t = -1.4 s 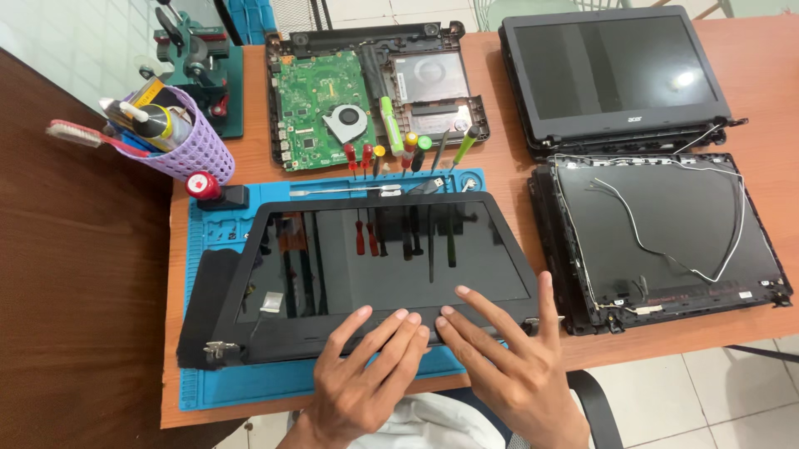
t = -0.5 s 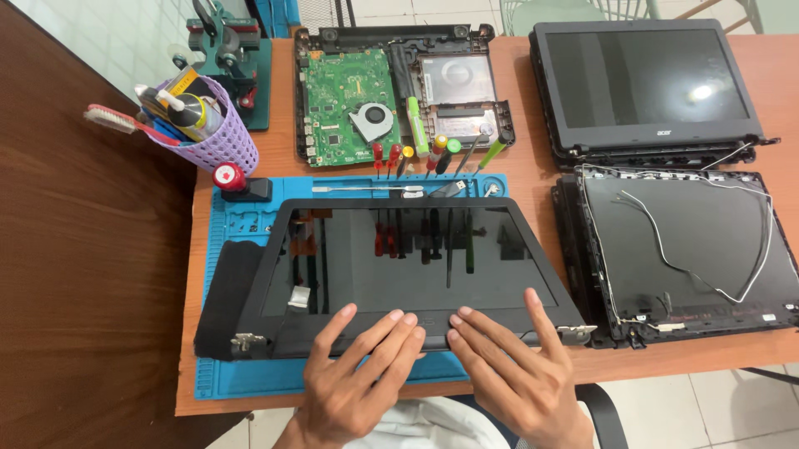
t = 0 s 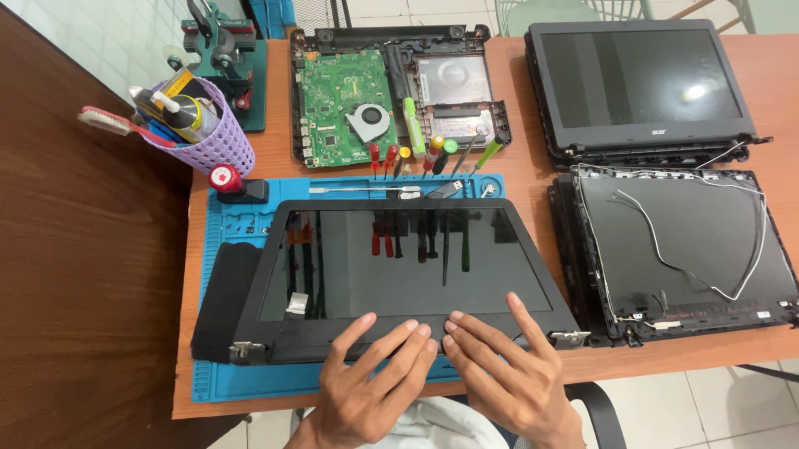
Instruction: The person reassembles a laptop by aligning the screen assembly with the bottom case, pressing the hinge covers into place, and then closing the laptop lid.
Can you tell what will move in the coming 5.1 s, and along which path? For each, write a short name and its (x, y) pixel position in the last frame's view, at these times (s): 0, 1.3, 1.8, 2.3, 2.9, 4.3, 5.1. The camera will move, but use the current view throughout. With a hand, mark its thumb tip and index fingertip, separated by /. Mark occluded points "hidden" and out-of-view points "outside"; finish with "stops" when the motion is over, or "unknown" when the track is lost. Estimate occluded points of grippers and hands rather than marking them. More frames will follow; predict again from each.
left hand: (428, 361)/(432, 349) (389, 360)/(391, 347) (400, 365)/(408, 349) (382, 364)/(383, 344) (382, 365)/(383, 345) (386, 368)/(390, 356) (351, 362)/(348, 352)
right hand: (460, 344)/(450, 341) (461, 342)/(430, 322) (460, 342)/(429, 321) (462, 344)/(428, 324) (430, 343)/(402, 320) (420, 348)/(404, 331) (417, 349)/(394, 336)

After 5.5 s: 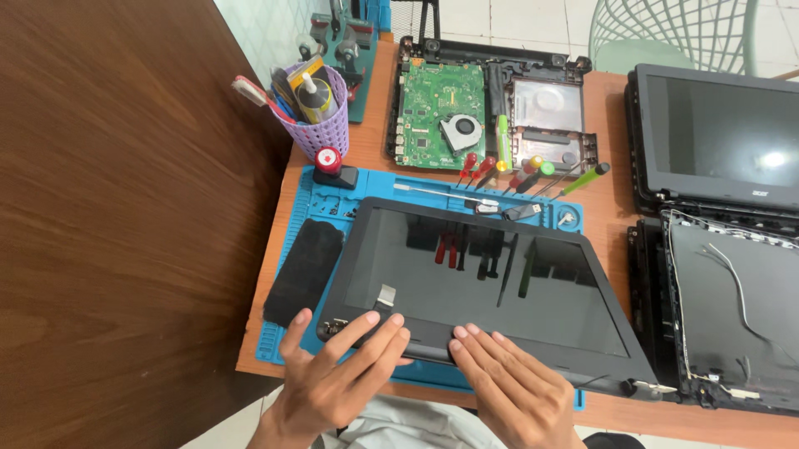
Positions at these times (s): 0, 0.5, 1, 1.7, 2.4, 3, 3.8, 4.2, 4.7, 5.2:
left hand: (407, 358)/(406, 342) (399, 348)/(403, 342) (408, 356)/(415, 343) (408, 353)/(410, 341) (398, 355)/(397, 346) (386, 342)/(382, 329) (367, 352)/(339, 332) (354, 341)/(335, 328) stops
right hand: (479, 353)/(457, 336) (452, 354)/(443, 339) (464, 355)/(436, 335) (448, 349)/(440, 331) (448, 352)/(441, 332) (452, 349)/(444, 331) (446, 346)/(418, 322) (441, 344)/(418, 327) (393, 359)/(374, 345) (392, 358)/(382, 345)

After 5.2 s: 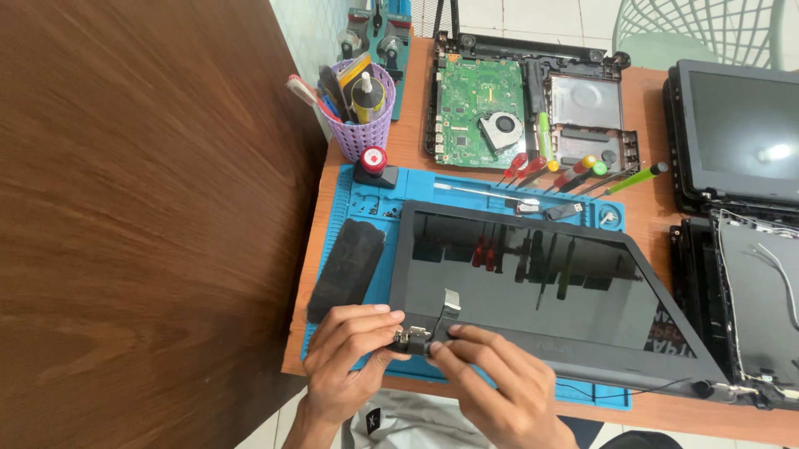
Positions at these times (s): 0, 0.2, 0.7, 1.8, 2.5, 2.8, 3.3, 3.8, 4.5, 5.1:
black ASUS laptop screen assembly: (527, 292) (527, 294) (525, 294) (544, 287) (558, 286) (553, 286) (554, 289) stops
left hand: (410, 345)/(395, 330) (410, 347)/(395, 330) (420, 355)/(412, 337) (415, 344)/(394, 328) (496, 373)/(502, 357) (508, 357)/(515, 362) (526, 364)/(535, 364) (555, 379)/(562, 363) (557, 380)/(565, 363) (560, 380)/(570, 366)
right hand: (447, 361)/(440, 348) (457, 351)/(447, 339) (457, 355)/(446, 342) (513, 358)/(512, 338) (579, 354)/(588, 341) (578, 359)/(589, 345) (595, 363)/(611, 349) (615, 366)/(625, 358) (629, 367)/(639, 357) (656, 387)/(662, 369)

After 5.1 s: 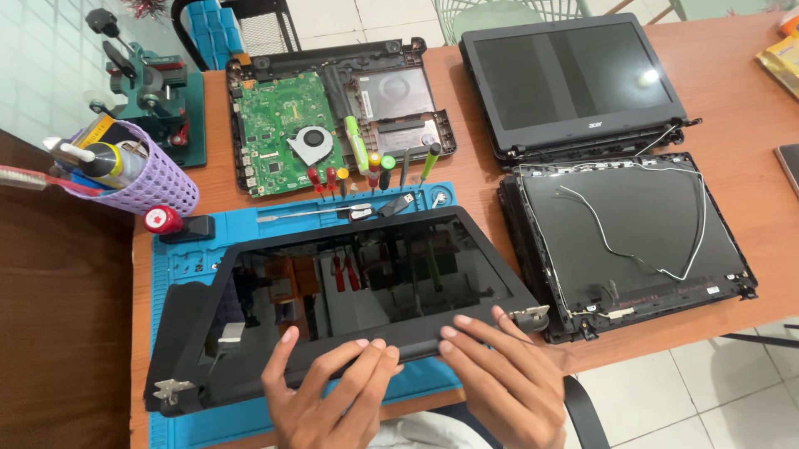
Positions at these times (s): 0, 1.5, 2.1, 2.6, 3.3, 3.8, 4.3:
left hand: (394, 372)/(393, 358) (439, 372)/(432, 356) (400, 381)/(400, 363) (371, 375)/(366, 360) (328, 387)/(330, 364) (310, 409)/(320, 383) (316, 401)/(329, 375)
right hand: (461, 352)/(450, 337) (475, 351)/(477, 339) (473, 347)/(475, 340) (478, 340)/(483, 334) (495, 339)/(498, 335) (495, 396)/(503, 390) (472, 346)/(487, 305)

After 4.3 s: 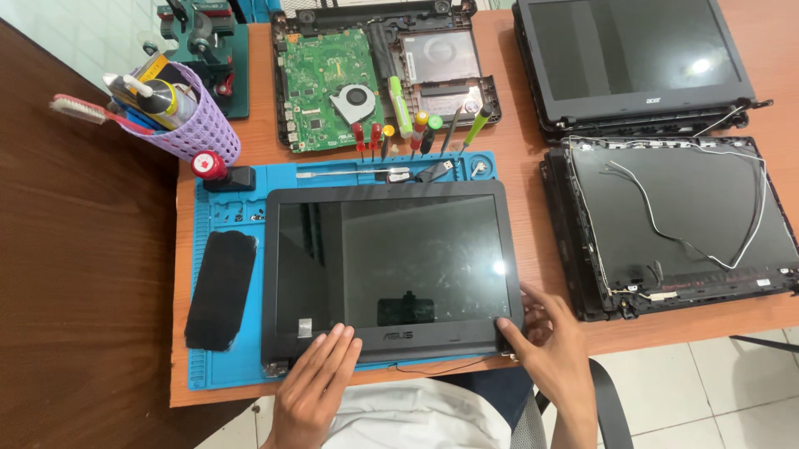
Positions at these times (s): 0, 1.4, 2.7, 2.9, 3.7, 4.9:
left hand: (342, 362)/(356, 338) (275, 302)/(256, 299) (266, 299)/(247, 297) (275, 272)/(254, 262) (339, 196)/(336, 178) (438, 203)/(456, 177)
right hand: (499, 323)/(518, 283) (504, 296)/(511, 295) (493, 271)/(504, 272) (490, 249)/(505, 245) (480, 196)/(488, 198) (481, 207)/(489, 204)

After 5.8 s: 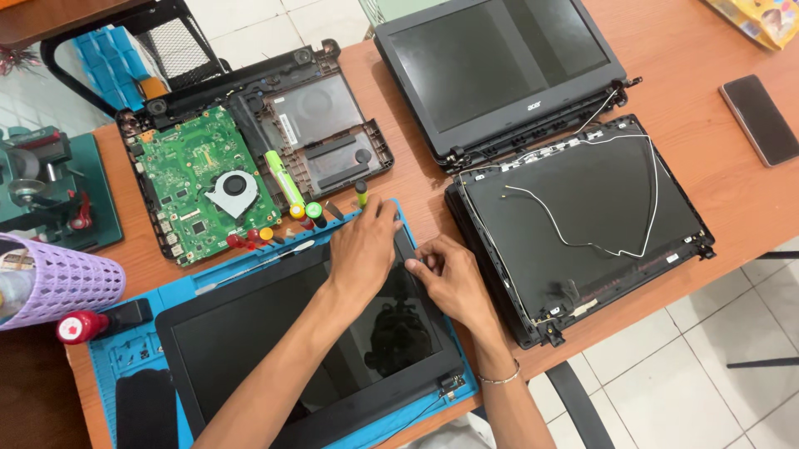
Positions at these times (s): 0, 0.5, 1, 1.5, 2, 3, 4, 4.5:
left hand: (399, 223)/(387, 221) (397, 224)/(385, 220) (398, 222)/(387, 218) (399, 215)/(390, 213) (403, 219)/(392, 218) (406, 397)/(414, 372) (443, 408)/(447, 392) (443, 405)/(446, 390)
right hand: (408, 263)/(419, 259) (416, 282)/(426, 284) (420, 298)/(433, 292) (432, 320)/(449, 322) (438, 340)/(451, 330) (483, 387)/(456, 367) (460, 402)/(457, 384) (465, 399)/(455, 383)

